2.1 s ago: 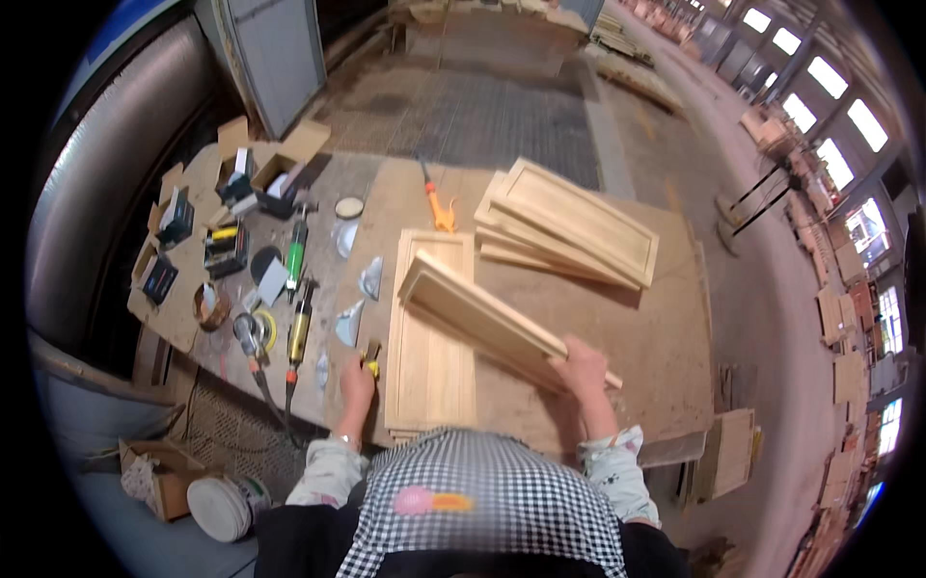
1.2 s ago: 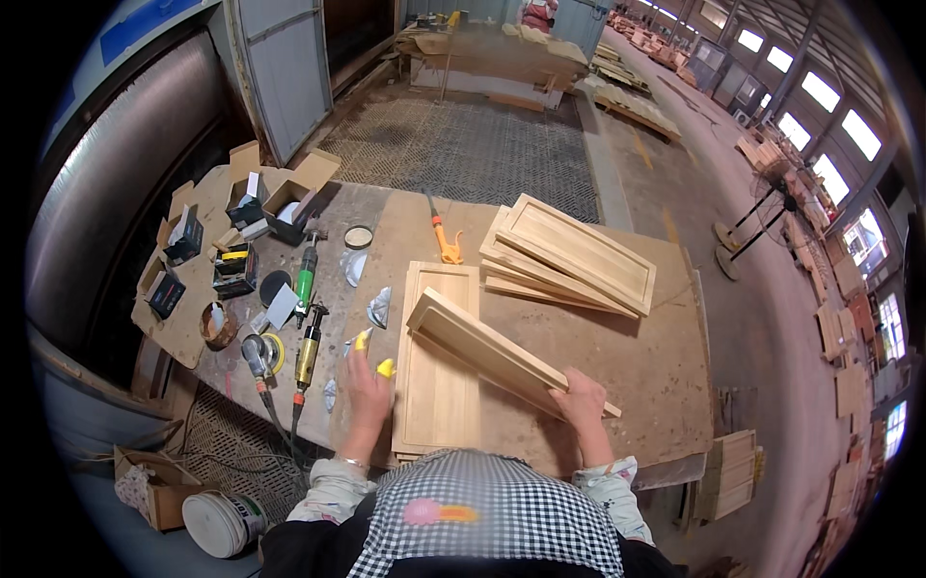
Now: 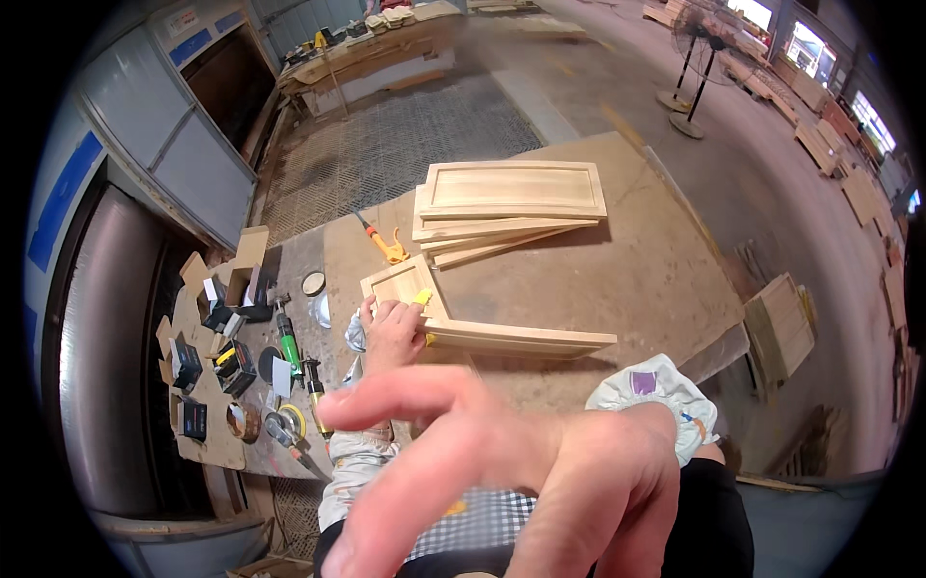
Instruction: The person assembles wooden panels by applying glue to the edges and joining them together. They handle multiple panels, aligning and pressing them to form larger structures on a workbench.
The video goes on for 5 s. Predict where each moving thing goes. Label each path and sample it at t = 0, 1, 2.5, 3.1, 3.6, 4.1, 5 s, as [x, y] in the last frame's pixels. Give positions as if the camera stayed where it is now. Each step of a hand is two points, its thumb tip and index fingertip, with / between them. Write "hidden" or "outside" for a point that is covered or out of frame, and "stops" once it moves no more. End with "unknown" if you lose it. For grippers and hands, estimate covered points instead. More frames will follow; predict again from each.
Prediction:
framed wooden door panel: [503, 341] [457, 332] [489, 349] [573, 311] [598, 322] [584, 340] [586, 358]
left hand: [419, 333]/[421, 309] [421, 331]/[421, 316] [422, 341]/[422, 331] [384, 388]/[362, 360] [370, 423]/[354, 402] [296, 429]/[273, 417] [296, 424]/[273, 417]
right hand: outside [504, 565]/[499, 526] [541, 365]/[538, 338] [623, 360]/[633, 343] [640, 367]/[653, 354] [640, 379]/[647, 363] [637, 388]/[648, 381]

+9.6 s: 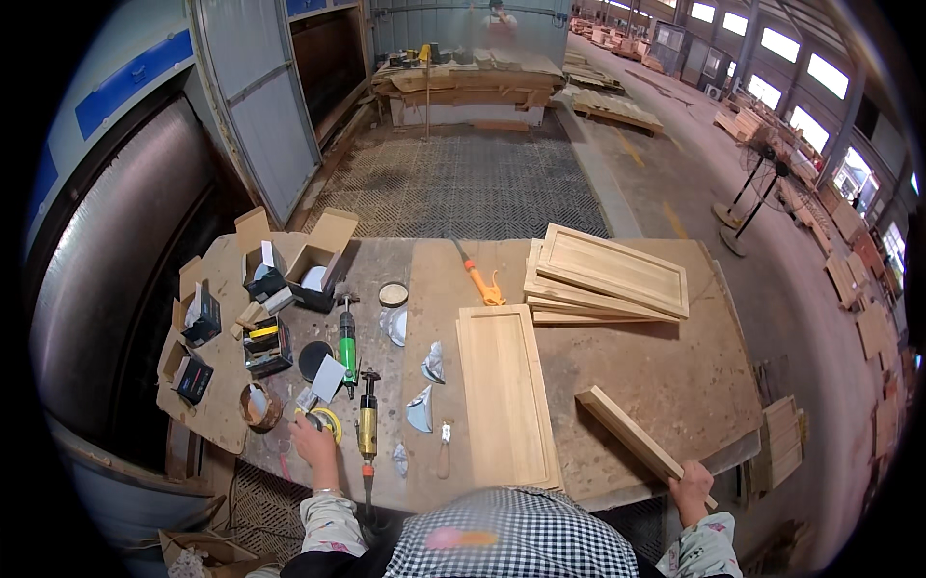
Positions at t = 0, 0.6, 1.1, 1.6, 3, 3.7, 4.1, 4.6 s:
framed wooden door panel: [637, 438] [635, 442] [633, 434] [639, 436] [641, 419] [666, 441] [650, 409] [668, 431]
orbital sander with yellow pad: [321, 425] [321, 425] [315, 441] [598, 506] [731, 451] [701, 419] [721, 437] [695, 417]
left hand: [322, 431]/[298, 415] [321, 433]/[297, 414] [312, 450]/[289, 427] [573, 521]/[555, 492] [723, 460]/[732, 435] [689, 432]/[691, 409] [692, 446]/[709, 426] [664, 408]/[667, 374]
right hand: [672, 478]/[681, 472] [669, 479]/[676, 474] [667, 474]/[679, 466] [688, 475]/[693, 466] [701, 459]/[706, 457] [706, 467]/[712, 458] [705, 447]/[709, 440] [711, 467]/[717, 457]

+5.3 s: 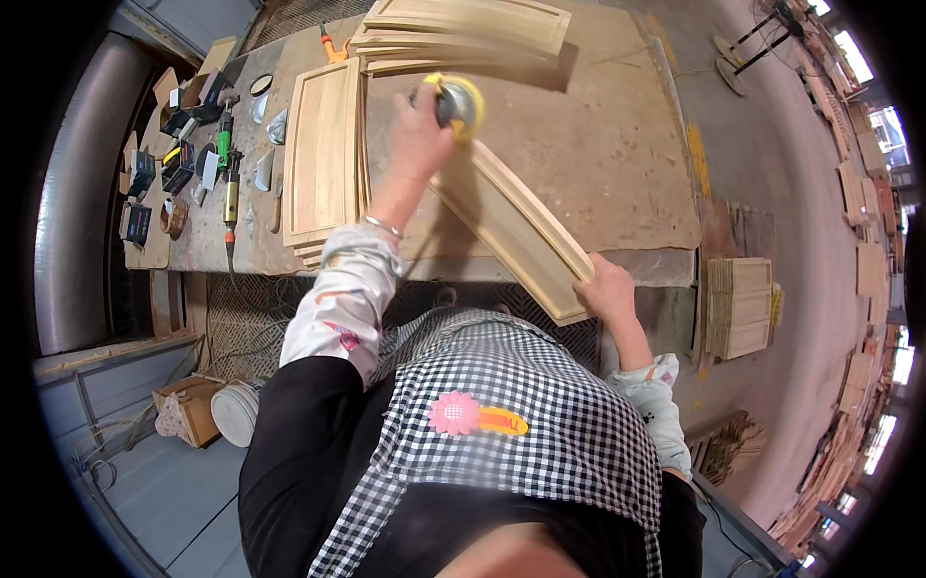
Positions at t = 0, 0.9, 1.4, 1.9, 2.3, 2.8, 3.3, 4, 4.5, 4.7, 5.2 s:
framed wooden door panel: [509, 231] [496, 196] [489, 198] [454, 166] [378, 93] [443, 62] [483, 37] [465, 5] stops
orbital sander with yellow pad: [453, 107] [611, 263] [351, 180] [205, 225] [207, 200] [201, 208] stops
framed wooden door panel: [321, 149] [321, 149] [321, 149] [321, 149] [321, 149] [321, 149] [321, 149] [321, 149] [357, 135] [346, 112] [328, 151]
left hand: [452, 123]/[436, 90] [590, 272]/[623, 254] [344, 194]/[330, 152] [207, 232]/[187, 215] [219, 199]/[200, 189] [347, 198]/[350, 177] [339, 202]/[338, 195] [308, 225]/[295, 210] [356, 234]/[351, 215] [337, 220]/[335, 206] [273, 191]/[291, 182]
right hand: [582, 281]/[585, 266] [596, 255]/[611, 241] [595, 266]/[610, 242] [508, 195]/[522, 177] [447, 133]/[471, 117] [492, 96]/[509, 88] [527, 64]/[532, 63] [430, 165]/[427, 180] [419, 181]/[427, 170] [429, 138]/[436, 122] [438, 191]/[422, 171]

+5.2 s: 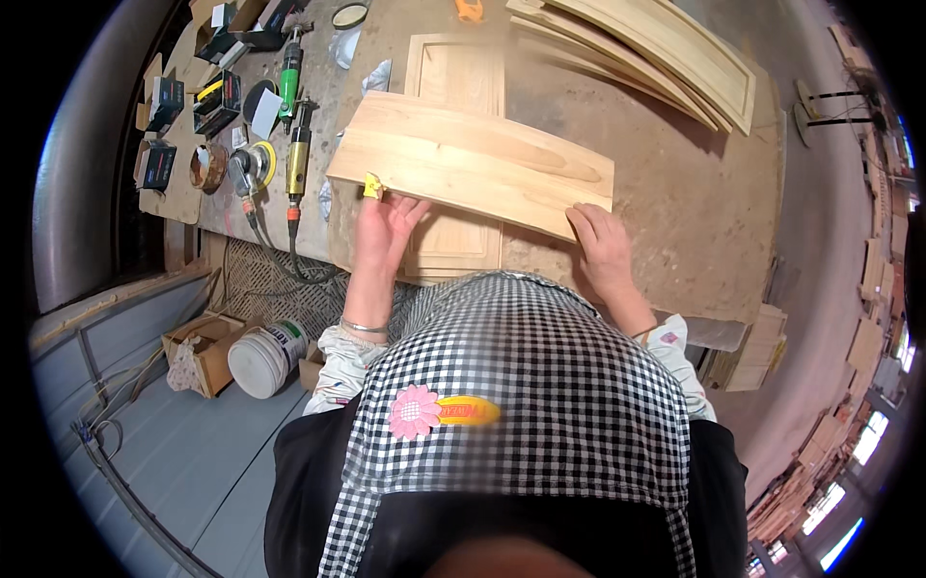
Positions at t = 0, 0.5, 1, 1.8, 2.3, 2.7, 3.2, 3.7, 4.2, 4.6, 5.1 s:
framed wooden door panel: [475, 159] [477, 169] [497, 177] [529, 196] [517, 173] [518, 175] [514, 180] [512, 174] [516, 176] [510, 176] [511, 158]
putty knife with wooden handle: [372, 190] [372, 190] [372, 190] [345, 193] [380, 161] [391, 153] [384, 144] [474, 164] [458, 144] [355, 132] [379, 127]
left hand: [374, 179]/[395, 166] [397, 205]/[406, 218] [338, 198]/[342, 186] [355, 196]/[357, 181] [370, 192]/[375, 175] [368, 173]/[382, 163] [378, 158]/[389, 151] [449, 176]/[460, 172] [446, 156]/[447, 156] [355, 152]/[360, 139] [390, 165]/[382, 145]
right hand: [585, 237]/[577, 212] [609, 219]/[608, 216] [615, 237]/[602, 233] [635, 273]/[623, 271] [617, 241]/[615, 234] [615, 241]/[613, 235] [612, 238]/[610, 233] [603, 233]/[598, 227] [596, 232]/[591, 230] [599, 237]/[587, 231] [579, 227]/[590, 200]

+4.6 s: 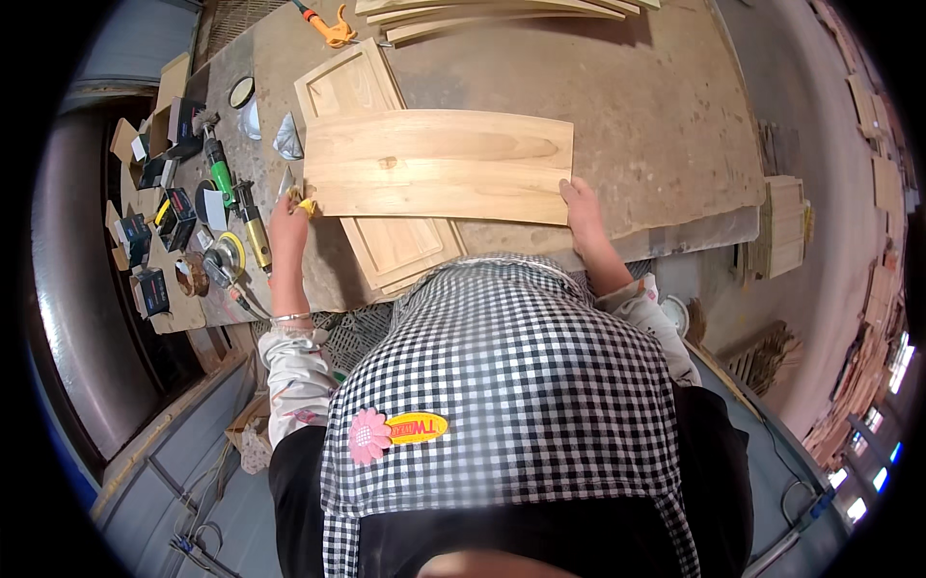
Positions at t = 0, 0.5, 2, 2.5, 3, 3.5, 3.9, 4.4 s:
framed wooden door panel: [438, 163] [421, 148] [402, 153] [411, 153] [401, 159] [418, 139] [407, 143] [406, 158]
putty knife with wooden handle: [288, 189] [302, 177] [473, 179] [289, 178] [219, 197] [236, 156] [213, 159] [447, 197]
left hand: [299, 205]/[300, 192] [331, 203]/[318, 189] [453, 195]/[458, 191] [293, 191]/[284, 181] [236, 187]/[235, 172] [235, 160]/[246, 148] [230, 162]/[220, 158] [410, 239]/[432, 206]
right hand: [564, 180]/[552, 179] [530, 181]/[534, 149] [507, 188]/[512, 157] [522, 180]/[533, 147] [560, 149]/[557, 133] [589, 116]/[571, 130] [552, 170]/[558, 134] [558, 197]/[555, 174]

